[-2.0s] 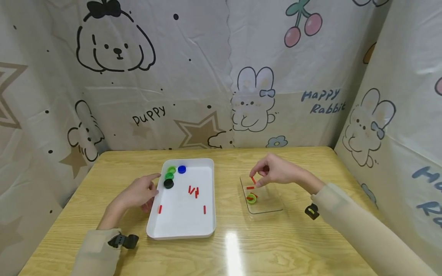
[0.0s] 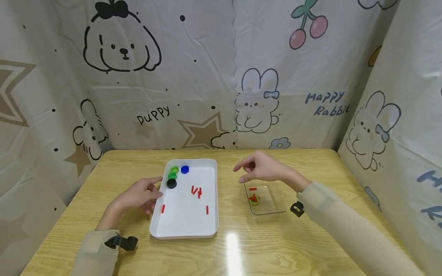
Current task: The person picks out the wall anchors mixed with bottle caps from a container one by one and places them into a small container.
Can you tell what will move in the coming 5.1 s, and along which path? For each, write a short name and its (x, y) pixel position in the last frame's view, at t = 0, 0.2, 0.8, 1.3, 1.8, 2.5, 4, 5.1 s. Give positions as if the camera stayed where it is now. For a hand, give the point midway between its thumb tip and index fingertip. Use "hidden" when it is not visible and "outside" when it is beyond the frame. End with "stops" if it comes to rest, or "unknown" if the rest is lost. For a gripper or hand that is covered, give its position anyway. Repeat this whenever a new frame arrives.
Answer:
red wall anchor: (195, 191) (195, 191) (195, 191) (195, 191) (195, 191) (193, 192) (191, 189) (235, 171)
right hand: (236, 177) (226, 175) (199, 177) (192, 181) (191, 183) (194, 191) (192, 189) (237, 172)

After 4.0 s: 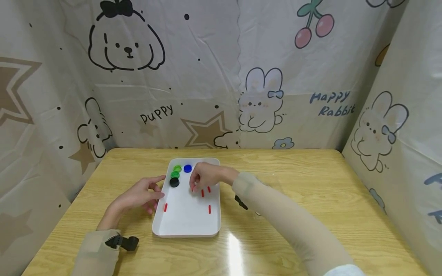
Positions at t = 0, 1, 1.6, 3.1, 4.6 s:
red wall anchor: (194, 188) (238, 170) (258, 183) (262, 193) (262, 193)
right hand: (194, 188) (240, 172) (257, 183) (229, 177) (191, 183)

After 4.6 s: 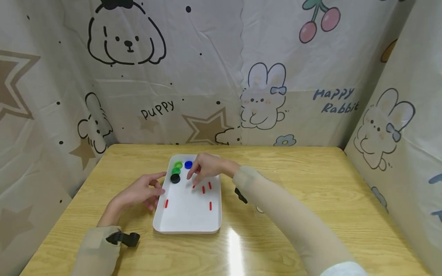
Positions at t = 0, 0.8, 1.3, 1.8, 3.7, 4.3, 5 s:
red wall anchor: (194, 186) (194, 186) (195, 185) (194, 185) (256, 169) (266, 177) (265, 181)
right hand: (192, 180) (196, 183) (195, 184) (195, 184) (256, 170) (266, 178) (264, 181)

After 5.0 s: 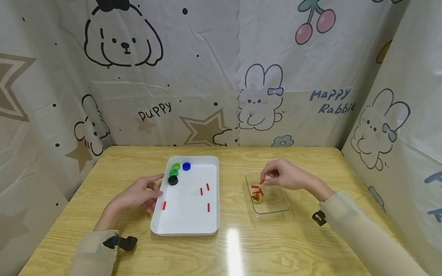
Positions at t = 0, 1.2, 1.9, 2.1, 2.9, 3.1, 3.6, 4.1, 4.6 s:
red wall anchor: (262, 182) hidden (267, 190) stops
right hand: (262, 182) (241, 184) (213, 193) (208, 196) (204, 205) stops

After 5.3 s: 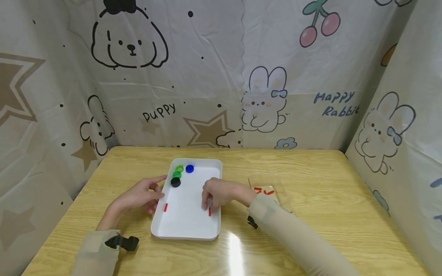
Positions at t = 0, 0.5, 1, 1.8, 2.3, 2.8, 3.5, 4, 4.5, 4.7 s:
red wall anchor: (210, 212) (210, 212) (206, 210) (236, 184) (266, 185) (268, 187) (259, 193) stops
right hand: (210, 207) (211, 207) (210, 204) (236, 184) (266, 184) (268, 185) (258, 179) (224, 178) (200, 186) (199, 189)

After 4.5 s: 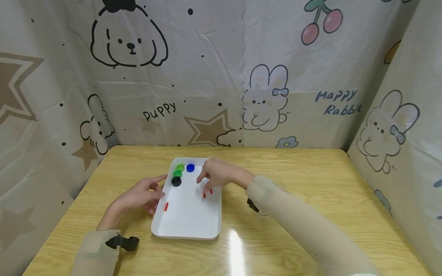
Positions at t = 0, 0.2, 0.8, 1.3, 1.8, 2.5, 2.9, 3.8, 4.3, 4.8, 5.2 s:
red wall anchor: (204, 195) (204, 195) (204, 195) (204, 195) (203, 196) (200, 191) (212, 177) (261, 179) (257, 189) stops
right hand: (201, 186) (199, 188) (202, 191) (206, 191) (206, 192) (202, 189) (214, 177) (261, 179) (261, 179) (247, 176) (226, 177)

